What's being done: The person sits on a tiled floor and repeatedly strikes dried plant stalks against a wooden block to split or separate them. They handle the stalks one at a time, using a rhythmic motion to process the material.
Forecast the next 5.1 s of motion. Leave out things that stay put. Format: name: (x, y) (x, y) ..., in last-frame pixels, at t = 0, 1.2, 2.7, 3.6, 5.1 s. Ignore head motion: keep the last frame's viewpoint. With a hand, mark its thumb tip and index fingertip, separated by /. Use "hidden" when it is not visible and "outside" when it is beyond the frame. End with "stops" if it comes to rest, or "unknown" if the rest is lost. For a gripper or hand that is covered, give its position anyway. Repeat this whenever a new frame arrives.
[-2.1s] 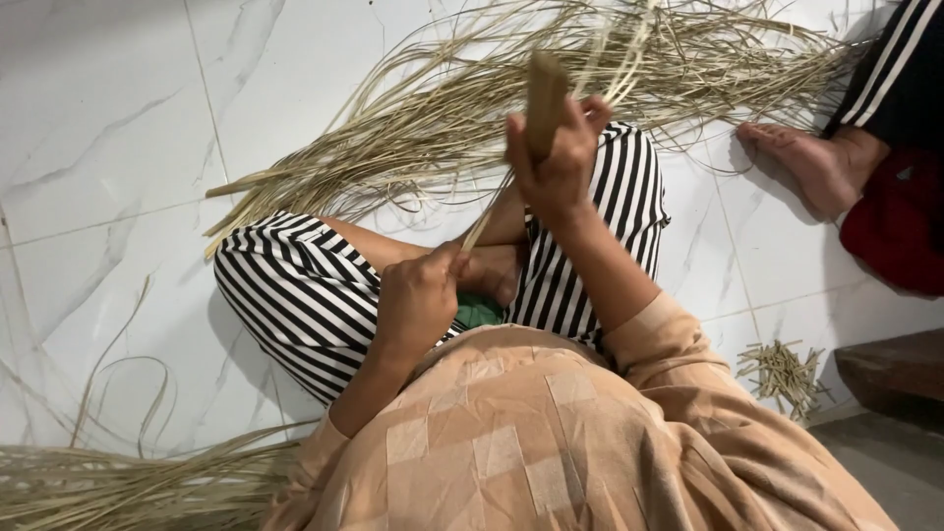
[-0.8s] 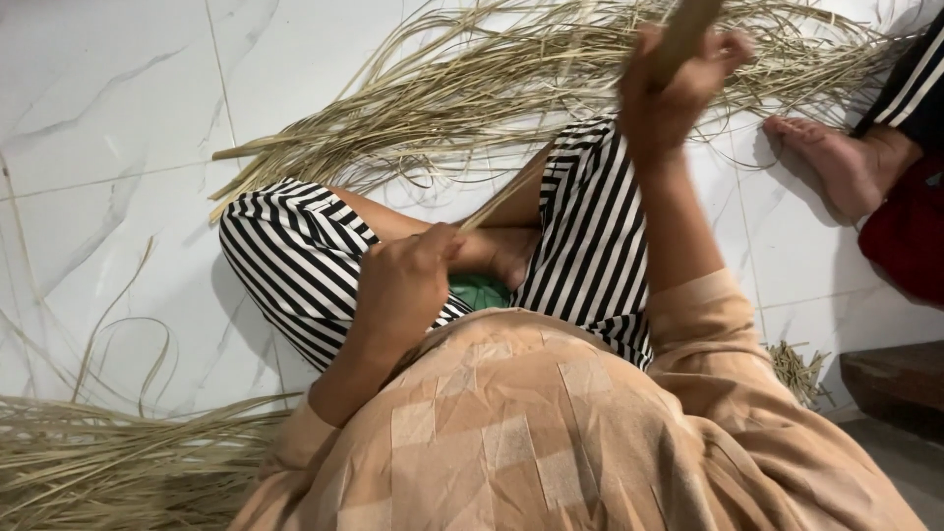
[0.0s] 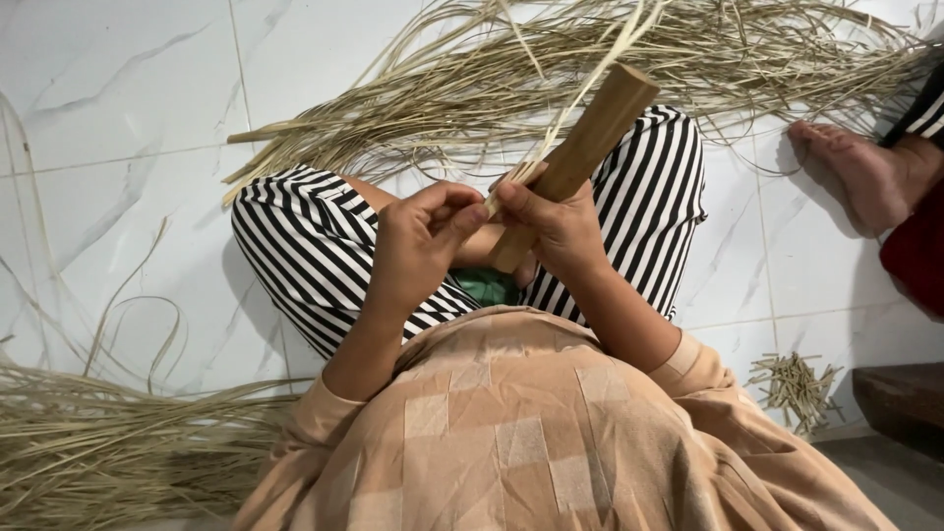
flat bamboo scraper stick: (575, 159) (589, 146) (499, 194) (433, 247) (524, 200)
thin bunch of pale dried leaf strips: (568, 111) (537, 98) (592, 136) (536, 131) (594, 149)
left hand: (492, 206)/(489, 205) (476, 191)/(479, 214) (458, 240)/(463, 251) (422, 252)/(422, 249) (450, 242)/(454, 262)
right hand: (497, 185)/(507, 193) (535, 145)/(505, 172) (472, 161)/(481, 185) (427, 217)/(443, 233) (503, 164)/(507, 187)

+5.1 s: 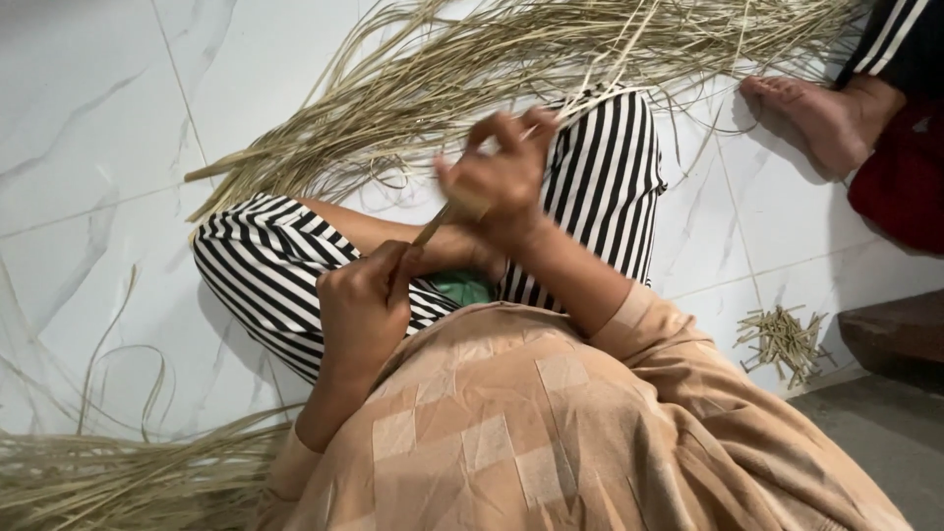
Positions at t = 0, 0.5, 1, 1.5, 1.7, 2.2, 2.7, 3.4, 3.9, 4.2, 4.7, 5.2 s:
flat bamboo scraper stick: (469, 196) (660, 22) (397, 258) (572, 84) (675, 9) (435, 143) (457, 126) (405, 218) (438, 188) (459, 210) (463, 214) (433, 188)
thin bunch of pale dried leaf strips: (531, 136) (509, 145) (487, 129) (488, 158) (481, 156) (522, 181) (504, 143) (482, 103) (508, 114) (511, 117) (510, 101) (516, 136)
left hand: (405, 249)/(412, 268) (364, 273)/(373, 287) (383, 245)/(380, 216) (337, 257)/(346, 269) (293, 248)/(298, 244) (373, 218)/(373, 207) (405, 235)/(405, 231) (416, 238)/(412, 233) (415, 256)/(419, 235) (407, 238)/(422, 243) (429, 250)/(430, 239) (423, 216)/(413, 215)
right hand: (441, 164)/(451, 186) outside/(646, 4) (366, 217)/(391, 223) (543, 67)/(565, 66) outside/(652, 29) (431, 190)/(441, 190) (460, 128)/(437, 112) (381, 214)/(418, 201) (428, 197)/(427, 170) (451, 204)/(436, 192) (450, 198)/(435, 188) (387, 213)/(405, 195)

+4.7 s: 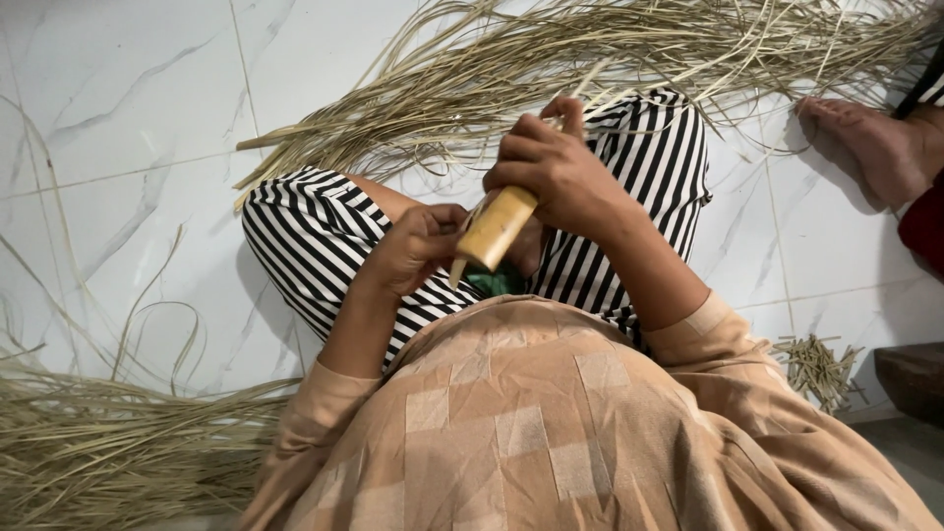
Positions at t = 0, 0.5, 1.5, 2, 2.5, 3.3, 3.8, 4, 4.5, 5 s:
flat bamboo scraper stick: (507, 214) (483, 185) (580, 29) (410, 232) (508, 131) (413, 235) (614, 34) (582, 87) (436, 222) (516, 104)
thin bunch of pale dried leaf strips: (568, 106) (570, 142) (541, 124) (487, 143) (547, 146) (500, 141) (553, 165) (534, 163) (519, 140) (524, 160)
left hand: (471, 245)/(472, 235) (468, 212)/(458, 210) (459, 246)/(440, 259) (414, 265)/(411, 266) (453, 259)/(455, 282) (414, 254)/(414, 267) (418, 284)/(429, 317) (425, 269)/(432, 290) (416, 258)/(425, 278) (453, 261)/(464, 294)
right hand: (496, 197)/(483, 185) (436, 205)/(455, 190) (548, 22)/(574, 61) (426, 206)/(439, 219) (486, 125)/(512, 133) (418, 239)/(436, 227) (589, 10)/(612, 51) (583, 61)/(580, 103) (422, 236)/(445, 239) (485, 113)/(518, 134)

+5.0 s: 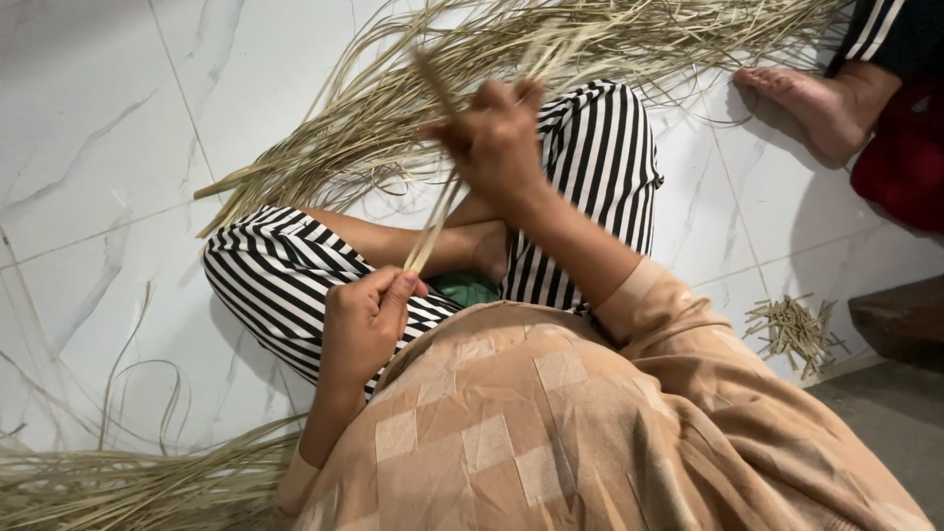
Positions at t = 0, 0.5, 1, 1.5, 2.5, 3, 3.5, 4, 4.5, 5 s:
flat bamboo scraper stick: (448, 112) (472, 132) (455, 107) (427, 142) (378, 203) outside (423, 94) (292, 211) (554, 2) (335, 182)
thin bunch of pale dried leaf strips: (465, 165) (463, 165) (470, 158) (493, 161) (472, 148) (464, 166) (415, 190) (412, 144) (468, 136) (426, 141)
left hand: (409, 275)/(426, 305) (403, 261)/(399, 270) (404, 277)/(414, 297) (389, 294)/(402, 320) (413, 286)/(409, 290) (325, 343)/(341, 349) (240, 335)/(262, 354) (372, 251)/(371, 258) (352, 268)/(367, 281) (377, 233)/(376, 248)
right hand: (419, 125)/(457, 141) (443, 183)/(447, 172) (423, 125)/(431, 56) outside/(599, 26) (410, 206)/(424, 213) (514, 8)/(523, 27) outside/(587, 10) (346, 218)/(369, 218) (526, 0)/(536, 29) (371, 206)/(387, 220)

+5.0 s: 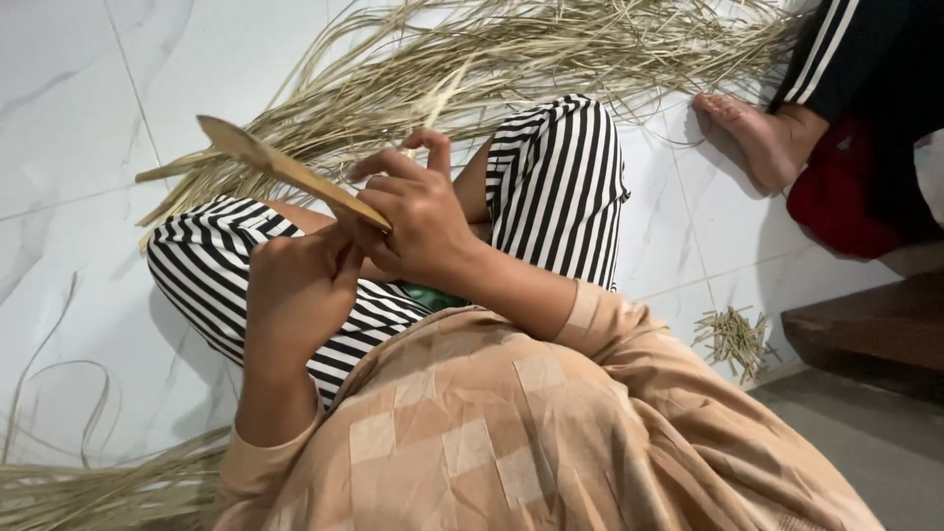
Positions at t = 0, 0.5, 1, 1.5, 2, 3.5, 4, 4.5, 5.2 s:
flat bamboo scraper stick: (317, 184) (467, 73) outside (307, 192) outside outside (353, 147) outside outside
thin bunch of pale dried leaf strips: (413, 148) (444, 154) (425, 162) (378, 140) (406, 138) (381, 171) (406, 163) (392, 164) (396, 154)
left hand: (356, 239)/(353, 253) (340, 268)/(354, 291) (254, 311)/(277, 330) (341, 239)/(335, 259) (268, 264)/(286, 292) (217, 303)/(241, 321) (310, 243)/(287, 292) (242, 287)/(270, 313) (257, 274)/(279, 297)
right hand: (355, 211)/(370, 227) (436, 88)/(454, 109) outside/(570, 28) (324, 209)/(344, 227) (434, 41)/(455, 52) outside/(529, 35) (308, 197)/(312, 174) (478, 37)/(477, 78) (466, 44)/(472, 63)

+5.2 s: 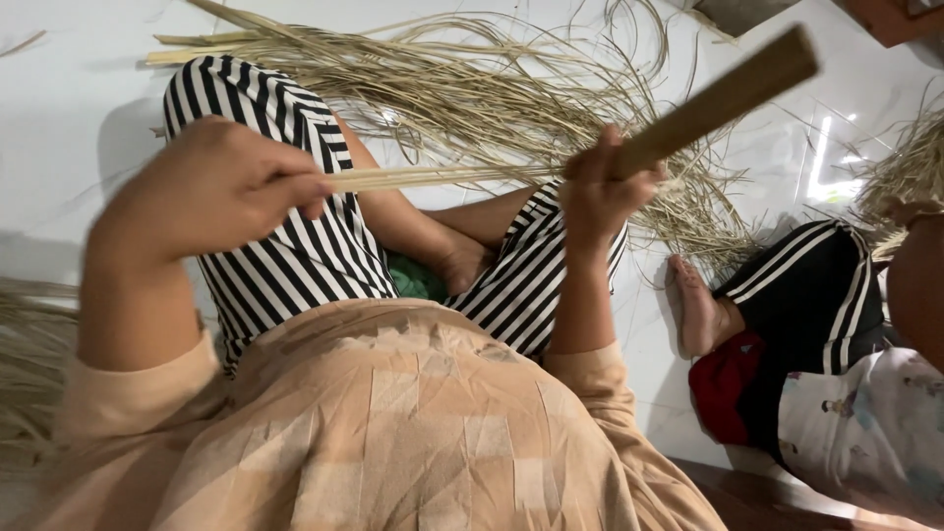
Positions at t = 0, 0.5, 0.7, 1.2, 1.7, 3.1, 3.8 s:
flat bamboo scraper stick: (693, 118) (698, 90) (488, 144) (674, 108) (746, 116) (691, 95) (620, 134)
thin bunch of pale dried leaf strips: (509, 173) (481, 159) (539, 201) (471, 175) (415, 181) (404, 169) (462, 182)
left hand: (324, 189)/(322, 221) (294, 180)/(289, 212) (402, 192)/(351, 230) (266, 214)/(262, 253) (170, 211)/(179, 247) (202, 197)/(208, 218) (331, 227)/(298, 255)
right hand: (605, 132)/(598, 147) (635, 124)/(626, 118) (435, 163)/(492, 131) (592, 121)/(569, 144) (699, 136)/(664, 161) (643, 140)/(633, 140) (521, 154)/(490, 151)

